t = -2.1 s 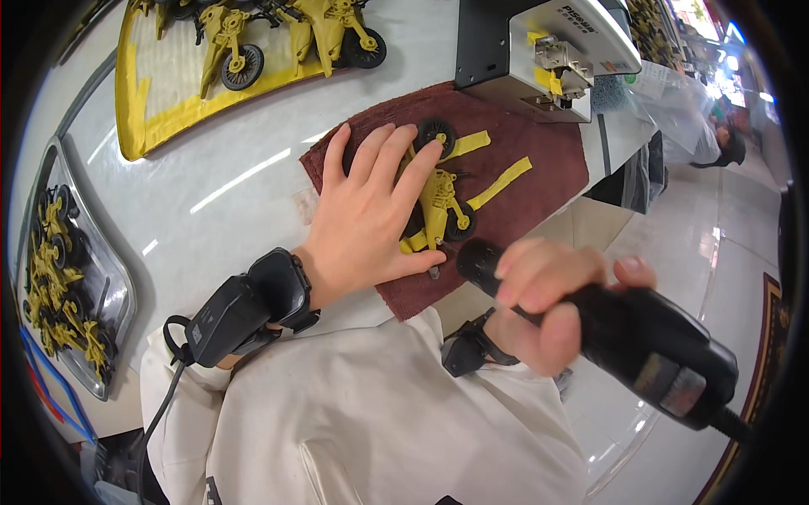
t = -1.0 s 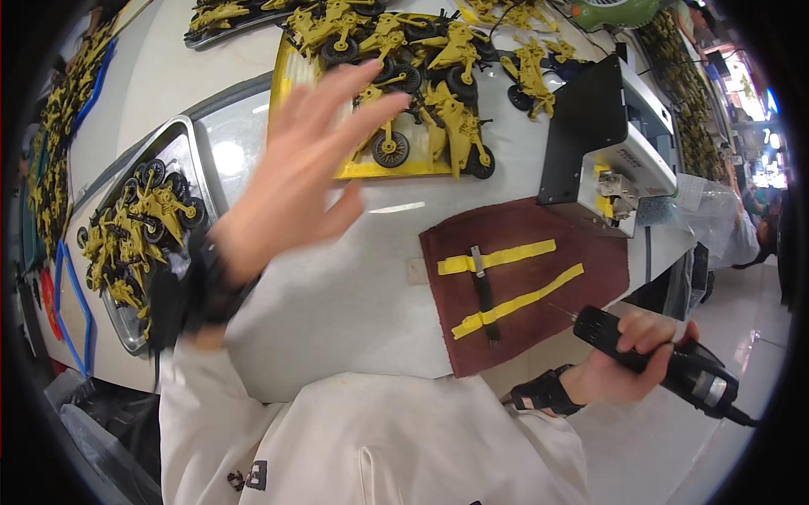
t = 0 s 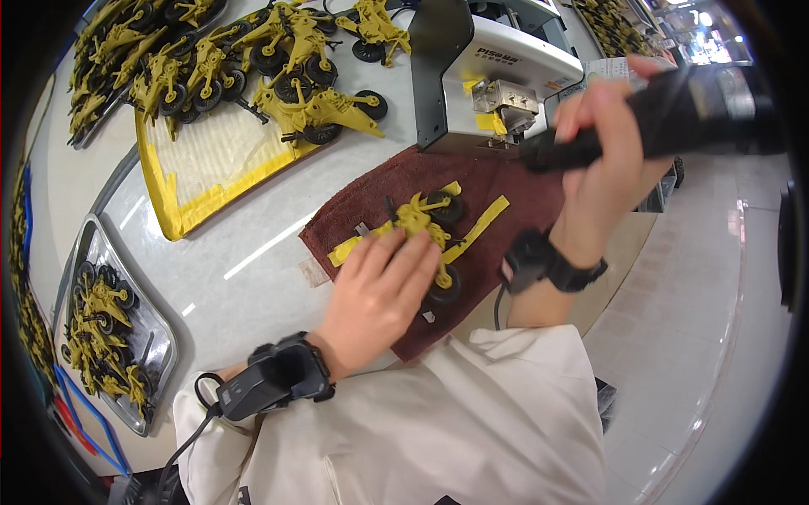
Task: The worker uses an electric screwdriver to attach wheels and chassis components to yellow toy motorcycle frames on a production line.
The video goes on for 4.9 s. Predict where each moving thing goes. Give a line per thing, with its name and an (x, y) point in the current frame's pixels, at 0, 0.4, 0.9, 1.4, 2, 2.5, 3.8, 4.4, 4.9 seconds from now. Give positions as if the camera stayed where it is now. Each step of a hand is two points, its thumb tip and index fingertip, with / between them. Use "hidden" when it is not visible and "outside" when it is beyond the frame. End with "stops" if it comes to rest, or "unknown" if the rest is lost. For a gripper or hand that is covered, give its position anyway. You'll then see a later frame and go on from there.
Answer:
black electric screwdriver: (657, 120) (671, 122) (602, 296) (577, 260) (651, 120) (563, 309) (640, 154) (573, 176) (558, 187)
yellow toy motorcycle: (421, 234) (429, 255) (424, 257) (424, 257) (419, 253) stops
left hand: (418, 294)/(442, 254) (429, 303)/(441, 228) (433, 309)/(419, 214) (435, 305)/(414, 215) (431, 298)/(411, 205) (424, 298)/(397, 204) (425, 296)/(405, 208) unknown
right hand: (601, 85)/(635, 55) (644, 63)/(656, 52) (548, 298)/(623, 203) (494, 258)/(559, 193) (648, 72)/(681, 48) (511, 324)/(591, 211) (603, 119)/(639, 78) (481, 156)/(524, 86) (501, 198)/(549, 135)

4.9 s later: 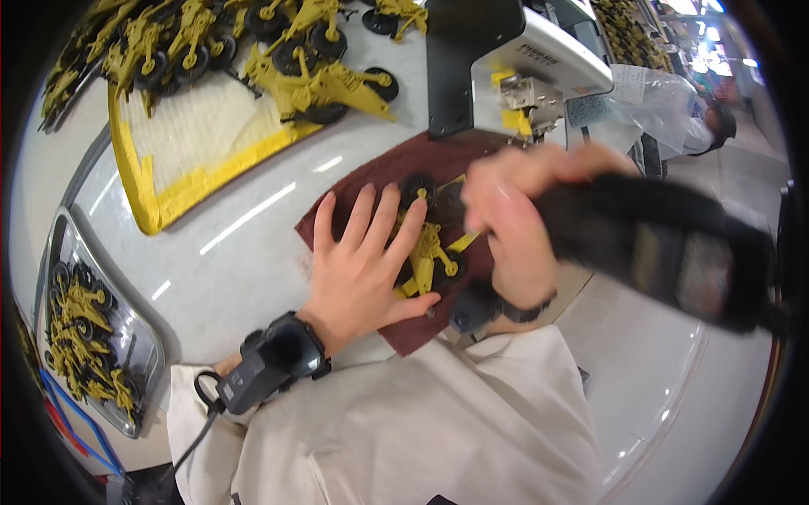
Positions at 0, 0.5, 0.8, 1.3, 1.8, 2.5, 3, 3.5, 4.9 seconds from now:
black electric screwdriver: (613, 234) (683, 191) (613, 362) (605, 349) (598, 336) (690, 171) (581, 394) (565, 378) (670, 284)
yellow toy motorcycle: (423, 250) (421, 250) (424, 247) (422, 250) (425, 248) (422, 249) (424, 250) (427, 245) (75, 303)
yellow toy motorcycle: (331, 88) (331, 88) (331, 88) (331, 88) (331, 88) (331, 88) (331, 88) (331, 88) (435, 236)
left hand: (425, 295)/(423, 204) (426, 296)/(419, 206) (424, 292)/(421, 202) (424, 294)/(418, 203) (426, 296)/(422, 201) (427, 293)/(419, 202) (423, 293)/(430, 210) (424, 288)/(426, 205) (402, 262)/(448, 240)
right hand: (550, 229)/(616, 181) (636, 140)/(672, 110) (549, 335)/(640, 300) (556, 330)/(632, 287) (507, 310)/(584, 285) (673, 102)/(709, 104) (517, 439)/(608, 356) (467, 398)/(545, 326) (696, 318)/(701, 236)

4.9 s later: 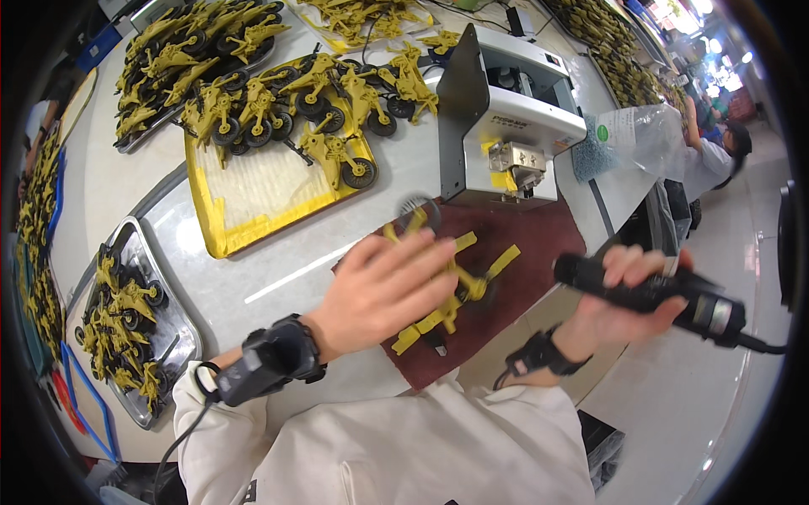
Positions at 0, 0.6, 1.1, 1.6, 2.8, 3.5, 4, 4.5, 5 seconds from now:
black electric screwdriver: (657, 294) (645, 165) (563, 282) (539, 261) (524, 273) (477, 270) (620, 161) (557, 222) (536, 187)
yellow toy motorcycle: (436, 271) (423, 291) (431, 285) (430, 283) (423, 285) (422, 288) (425, 280) stops
left hand: (412, 293)/(446, 274) (431, 328)/(438, 277) (436, 330)/(429, 252) (432, 329)/(424, 244) (434, 327)/(414, 242) (428, 327)/(413, 244) (429, 324)/(409, 244) (432, 324)/(414, 245) (434, 325)/(426, 245)
right hand: (688, 320)/(685, 241) (630, 142)/(629, 110) (546, 329)/(568, 207) (518, 289)/(526, 204) (528, 336)/(515, 202) (437, 340)/(445, 225) (626, 116)/(616, 91) (548, 210)/(546, 139) (459, 188)/(481, 153)

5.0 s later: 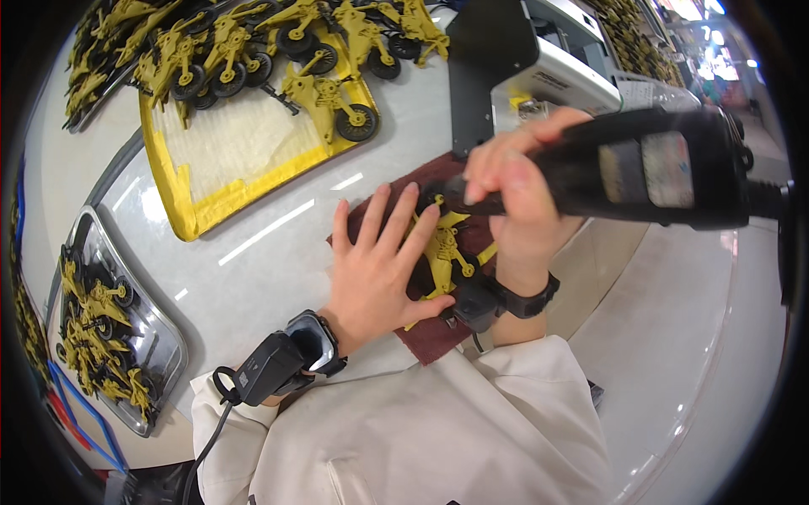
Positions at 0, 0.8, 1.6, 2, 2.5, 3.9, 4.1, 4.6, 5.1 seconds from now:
black electric screwdriver: (600, 170) (633, 328) (610, 308) (606, 313) (689, 180) (654, 313) (640, 300) (645, 322) (710, 193)
yellow toy motorcycle: (441, 247) (437, 245) (438, 255) (433, 248) (434, 247) (81, 301) (80, 279) stops
yellow toy motorcycle: (362, 35) (362, 35) (362, 35) (362, 35) (362, 35) (362, 35) (362, 35) (360, 32) (442, 265)
left hand: (442, 297)/(434, 208) (440, 296)/(432, 206) (440, 303)/(430, 211) (435, 294)/(430, 206) (437, 299)/(428, 212) (134, 322)/(65, 301) (299, 173)/(303, 12) (346, 68)/outside (439, 302)/(431, 230)
right hand: (507, 156)/(535, 116) (611, 330)/(643, 248) (594, 319)/(627, 252) (559, 307)/(610, 255) (670, 165)/(683, 122) (677, 326)/(686, 274) (653, 302)/(661, 251) (645, 327)/(663, 273) (707, 149)/(721, 129)

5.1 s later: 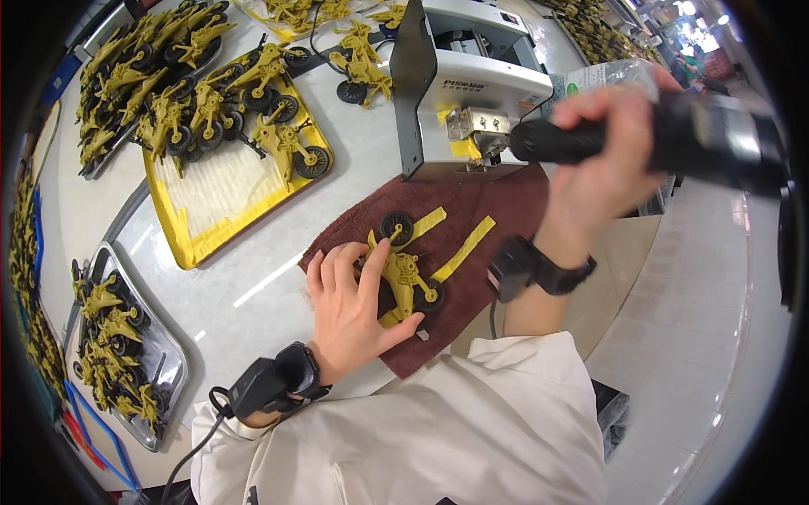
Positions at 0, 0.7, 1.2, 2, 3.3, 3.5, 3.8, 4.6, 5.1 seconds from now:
black electric screwdriver: (651, 139) (550, 260) (518, 256) (548, 293) (587, 174) (541, 263) (513, 185) (500, 219) (586, 185)
left hand: (410, 316)/(387, 246) (422, 314)/(391, 241) (423, 314)/(393, 240) (423, 314)/(391, 242) (418, 311)/(390, 243) (418, 312)/(391, 244) (422, 316)/(391, 243) (424, 317)/(404, 244) (419, 311)/(394, 236)
right hand: (623, 88)/(648, 65) (571, 317)/(546, 175) (445, 283)/(493, 201) (548, 353)/(579, 217) (565, 151)/(576, 96) (524, 272)/(560, 155) (455, 175)/(478, 120) (485, 241)/(518, 134) (541, 172)/(587, 112)

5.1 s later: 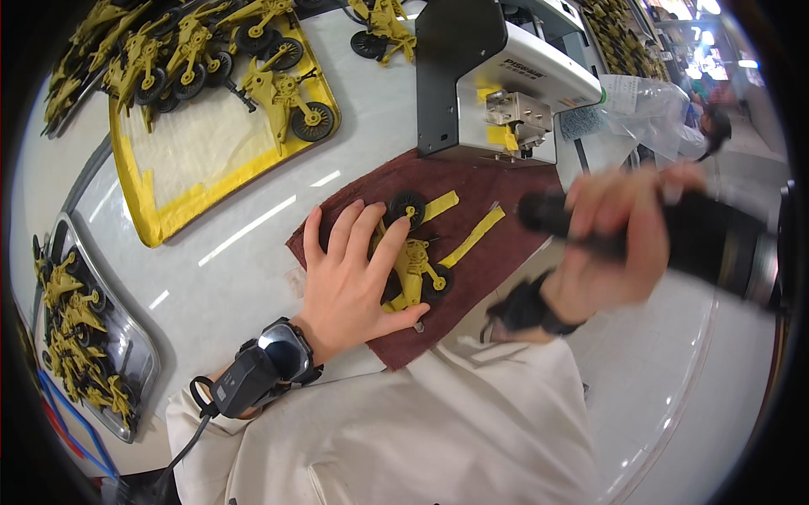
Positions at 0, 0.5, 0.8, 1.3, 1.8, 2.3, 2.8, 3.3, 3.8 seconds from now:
black electric screwdriver: (657, 234) (579, 348) (573, 345) (664, 164) (538, 421) (534, 402) (543, 416) (624, 332) (635, 307)
yellow toy motorcycle: (411, 263) (414, 264) (413, 264) (416, 264) (409, 267) (410, 265) (406, 270) (193, 287) (50, 289)
left hand: (418, 302)/(402, 219) (415, 301)/(411, 213) (416, 307)/(411, 212) (417, 305)/(414, 213) (413, 307)/(409, 212) (408, 300)/(412, 211) (411, 301)/(404, 214) (118, 285)/(30, 247) (280, 136)/(280, 68)
right hand: (622, 208)/(671, 159) (530, 341)/(601, 286) (513, 322)/(564, 281) (668, 109)/(661, 95) (503, 435)/(586, 387) (471, 393)/(562, 374) (451, 394)/(521, 383) (635, 340)/(659, 291) (618, 294)/(655, 243)

